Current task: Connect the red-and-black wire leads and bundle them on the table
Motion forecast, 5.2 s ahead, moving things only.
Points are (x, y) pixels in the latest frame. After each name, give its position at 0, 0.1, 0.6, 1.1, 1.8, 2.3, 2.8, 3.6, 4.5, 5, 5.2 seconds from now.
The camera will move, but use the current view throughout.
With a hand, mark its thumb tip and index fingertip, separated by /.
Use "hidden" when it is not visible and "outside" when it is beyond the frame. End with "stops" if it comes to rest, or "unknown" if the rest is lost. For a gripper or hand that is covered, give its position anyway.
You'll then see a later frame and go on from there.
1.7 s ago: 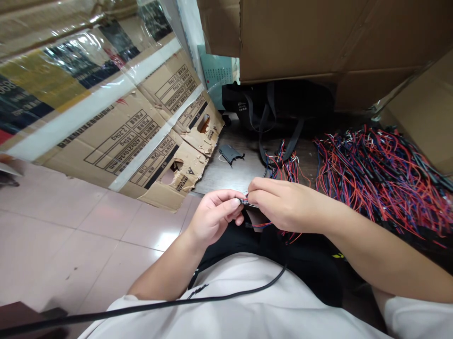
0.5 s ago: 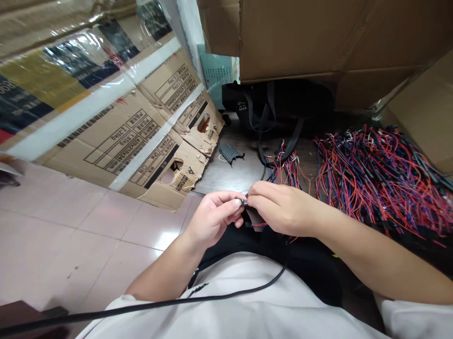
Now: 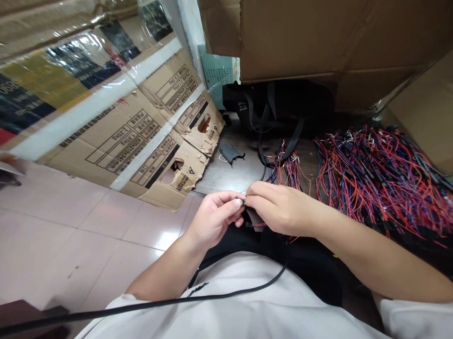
red-and-black wire harness: (250, 210) (250, 210) (249, 210) (248, 209) (248, 207) (247, 206) (244, 205) (243, 206) (246, 202) (254, 193) (256, 191)
left hand: (245, 202)/(248, 203) (246, 202)/(249, 203) (247, 200)/(248, 202) (247, 200)/(246, 201) (243, 202)/(245, 203) (244, 204)/(246, 201) (245, 205)/(242, 209) (245, 205)/(242, 211) (243, 201)/(243, 204) (246, 200)/(246, 199) (248, 198)/(247, 198)
right hand: (252, 207)/(251, 210) (251, 207)/(251, 211) (251, 204)/(249, 210) (250, 204)/(248, 210) (252, 199)/(243, 205) (254, 202)/(248, 208) (252, 203)/(247, 213) (250, 205)/(244, 214) (256, 199)/(245, 201) (259, 209)/(258, 208) (253, 208)/(253, 206)

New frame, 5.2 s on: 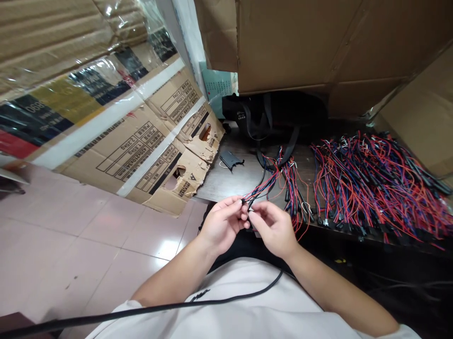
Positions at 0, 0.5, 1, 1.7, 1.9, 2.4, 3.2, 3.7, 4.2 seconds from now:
red-and-black wire harness: (254, 196) (254, 199) (256, 203) (259, 207) (260, 210) (262, 217) (262, 208) stops
left hand: (246, 202)/(246, 203) (245, 201)/(246, 198) (246, 204)/(247, 219) (246, 209)/(253, 215) (246, 212)/(254, 226) (245, 218)/(261, 209) (242, 207)/(252, 207) stops
right hand: (252, 212)/(252, 210) (247, 205)/(238, 201) (246, 207)/(240, 206) (247, 212)/(238, 208) (248, 216)/(237, 212) (249, 221)/(239, 212) (247, 211)/(238, 204) stops

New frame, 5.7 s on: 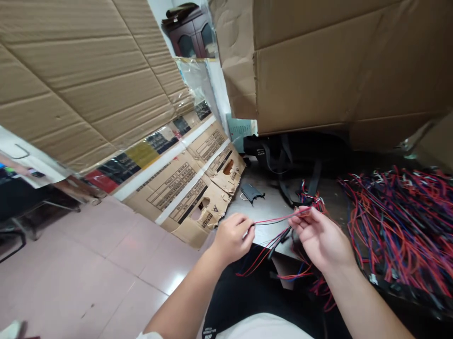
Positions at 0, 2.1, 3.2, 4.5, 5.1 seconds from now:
red-and-black wire harness: (271, 245) (271, 245) (263, 228) (283, 218) (281, 229)
left hand: (252, 227)/(256, 229) (268, 229)/(266, 229) (257, 230)/(253, 236) (284, 240)/(281, 229) (278, 233)/(278, 231)

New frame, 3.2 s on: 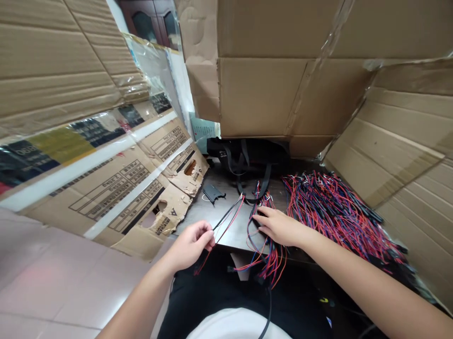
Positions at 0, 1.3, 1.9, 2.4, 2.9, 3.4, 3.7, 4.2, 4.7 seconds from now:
red-and-black wire harness: (221, 229) (239, 217) (236, 227) (236, 233) (239, 215) (232, 220) (220, 221) (223, 221) (229, 218)
left hand: (216, 232)/(211, 239) (240, 238)/(238, 228) (235, 232)/(236, 230) (237, 235)/(233, 235) (236, 215)/(232, 205) (236, 199)/(241, 202) (214, 190)/(221, 192) (217, 191)/(225, 193) (234, 197)/(238, 200)
right hand: (261, 228)/(251, 220) (243, 211)/(242, 214) (241, 211)/(242, 214) (243, 210)/(235, 212) (232, 221)/(234, 237) (230, 221)/(231, 231) (242, 212)/(241, 217) (223, 236)/(222, 228) (227, 229)/(229, 223)

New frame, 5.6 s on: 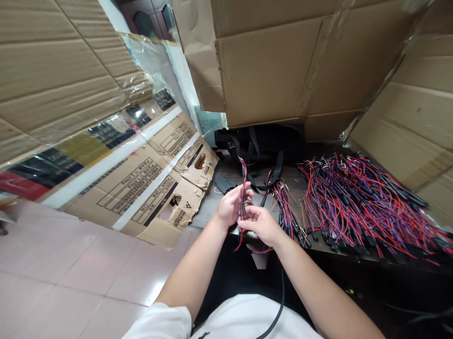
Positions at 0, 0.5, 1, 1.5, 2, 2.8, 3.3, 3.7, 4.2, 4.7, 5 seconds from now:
red-and-black wire harness: (242, 204) (242, 202) (245, 199) (247, 202) (239, 202) (233, 183) stops
red-and-black wire harness: (264, 199) (264, 199) (264, 199) (264, 199) (264, 199) (264, 199) (257, 216) (246, 214) (250, 219) (253, 211) (251, 205)
left hand: (242, 189)/(250, 185) (248, 197)/(244, 192) (250, 201)/(246, 199) (249, 198)/(246, 196) (242, 182)/(238, 185) (260, 199)/(257, 202) (262, 200)/(256, 201) (246, 208)/(242, 211) (256, 214)/(250, 219) (258, 209)/(254, 206) (253, 202)/(250, 201)
right hand: (236, 225)/(238, 218) (238, 219)/(237, 213) (240, 214)/(236, 217) (244, 210)/(239, 214) (258, 198)/(251, 203) (277, 206)/(268, 202) (270, 205)/(265, 197) (267, 202)/(264, 194) (266, 200)/(265, 195) stops

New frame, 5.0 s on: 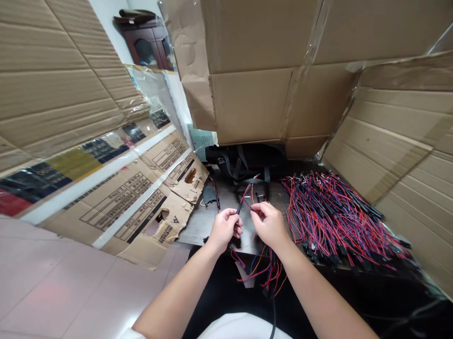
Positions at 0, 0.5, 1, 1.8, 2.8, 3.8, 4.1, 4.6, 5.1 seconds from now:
red-and-black wire harness: (238, 219) (235, 198) (226, 238) (232, 248) (242, 240) (243, 243) (245, 247) (246, 248) (247, 250)
black bag with straps: (246, 162) (246, 160) (246, 174) stops
left hand: (241, 216)/(238, 216) (236, 191)/(236, 188) (235, 224)/(236, 224) (232, 252)/(231, 255) (241, 247)/(239, 251) (242, 239)/(250, 240) (243, 242)/(251, 242) (244, 241)/(246, 246) (249, 243)/(248, 249)
right hand: (254, 212)/(249, 210) (254, 207)/(253, 192) (253, 227)/(247, 224) (250, 221)/(250, 226) (258, 224)/(255, 219) (255, 228)/(255, 218) (256, 231)/(255, 221) (253, 237)/(253, 226) (252, 238)/(252, 228)

